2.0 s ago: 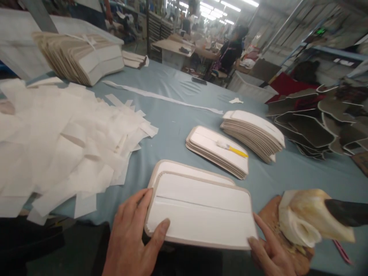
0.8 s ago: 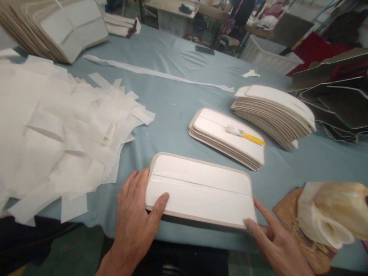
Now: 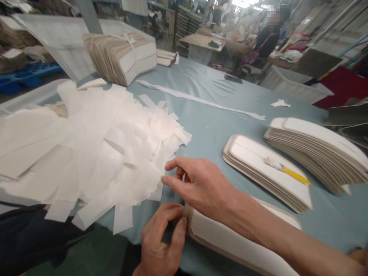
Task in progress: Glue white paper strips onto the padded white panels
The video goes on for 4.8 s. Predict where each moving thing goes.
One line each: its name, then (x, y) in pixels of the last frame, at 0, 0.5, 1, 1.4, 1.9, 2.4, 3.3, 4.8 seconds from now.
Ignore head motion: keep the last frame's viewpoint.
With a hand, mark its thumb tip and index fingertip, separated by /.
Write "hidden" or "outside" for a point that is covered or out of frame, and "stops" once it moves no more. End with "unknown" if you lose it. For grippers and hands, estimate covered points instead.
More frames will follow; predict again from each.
white paper strip: hidden (136, 164) (150, 151) (164, 204) outside (236, 249) (260, 241) (243, 229)
left hand: (179, 218)/(185, 216) (175, 222)/(181, 221) (159, 211)/(168, 201) (175, 211)/(179, 188) unknown
right hand: (165, 178)/(165, 172) (139, 159)/(140, 160) (159, 140)/(163, 142) (206, 227)/(198, 237) outside/(249, 266) outside (244, 220)/(245, 228) (222, 203)/(232, 217)

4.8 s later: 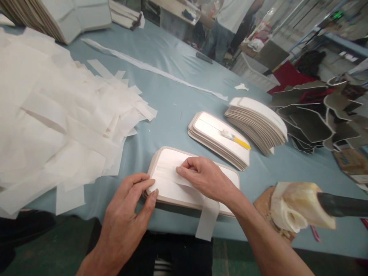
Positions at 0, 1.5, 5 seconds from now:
white paper strip: (193, 186) (190, 187) (192, 174)
right hand: (178, 169)/(185, 179) (178, 169)/(182, 179) (240, 184)/(240, 192)

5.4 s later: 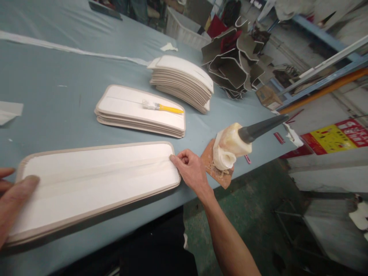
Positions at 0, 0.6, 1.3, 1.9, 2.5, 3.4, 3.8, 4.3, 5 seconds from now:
white paper strip: (108, 175) (108, 175) (113, 173) (113, 169) stops
yellow-handled glue brush: (162, 107) (162, 107) (162, 107) (162, 107) (162, 107) (158, 112) (160, 114) (159, 112) (124, 93)
right hand: (171, 156)/(176, 163) (162, 164)/(157, 166) (170, 161)/(167, 164) (178, 154)/(177, 151) (177, 118)/(176, 116) (168, 114)/(169, 114) (167, 121)/(170, 120) (164, 112)/(167, 112) (131, 90)/(133, 97)

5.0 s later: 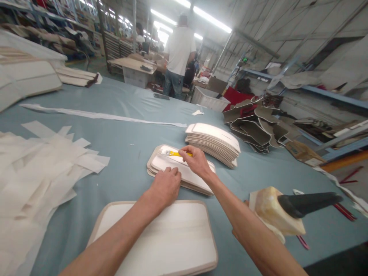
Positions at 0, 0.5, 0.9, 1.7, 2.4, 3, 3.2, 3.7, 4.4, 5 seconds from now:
yellow-handled glue brush: (175, 153) (181, 158) (209, 168) (232, 180) (247, 178) (208, 170) (194, 162) (193, 165) (191, 170) (191, 170)
padded white panel with beige edge: (180, 164) (180, 164) (180, 164) (180, 164) (185, 162) (175, 129) (172, 136) (169, 154) (177, 206) (164, 220)
left hand: (181, 188)/(179, 179) (178, 183)/(179, 179) (178, 181)/(179, 175) (181, 178)/(180, 176) (188, 172)/(184, 174) (170, 134)/(166, 139) (162, 141)/(160, 147) (154, 164)/(155, 172) outside outside
right hand: (180, 151)/(179, 155) (186, 156)/(186, 158) (216, 168)/(215, 168) (238, 179)/(237, 179) (256, 183)/(245, 192) (211, 176)/(210, 177) (197, 166)/(197, 166) (238, 167)/(202, 173) (237, 251)/(225, 226) (216, 249)/(212, 226)

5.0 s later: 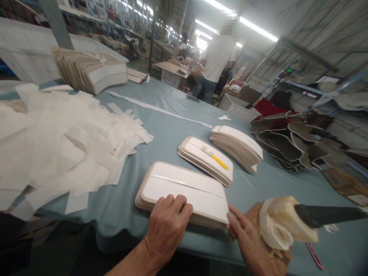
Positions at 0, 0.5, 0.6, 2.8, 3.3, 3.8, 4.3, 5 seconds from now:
white paper strip: hidden hidden hidden hidden hidden (82, 139) (86, 134) (95, 163)
left hand: (184, 205)/(187, 215) (150, 189)/(144, 175) (151, 189)/(146, 174) (150, 191)/(145, 180) (132, 198)/(137, 186) (64, 193)/(80, 188) (43, 132)/(55, 136) (103, 162)/(118, 158)

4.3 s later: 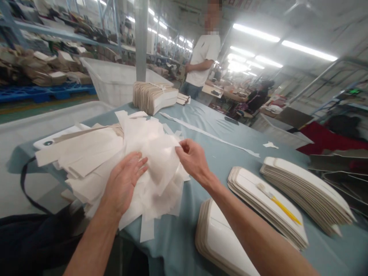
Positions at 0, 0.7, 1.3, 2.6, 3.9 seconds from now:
white paper strip: (163, 157) (194, 202) (242, 263) (251, 247) (253, 249)
left hand: (140, 155)/(140, 156) (203, 205)/(198, 193) outside outside/(251, 275) (210, 234)/(215, 225)
right hand: (178, 149)/(178, 151) (203, 206)/(211, 230) (257, 270)/outside (236, 223)/(240, 234) (233, 221)/(235, 228)

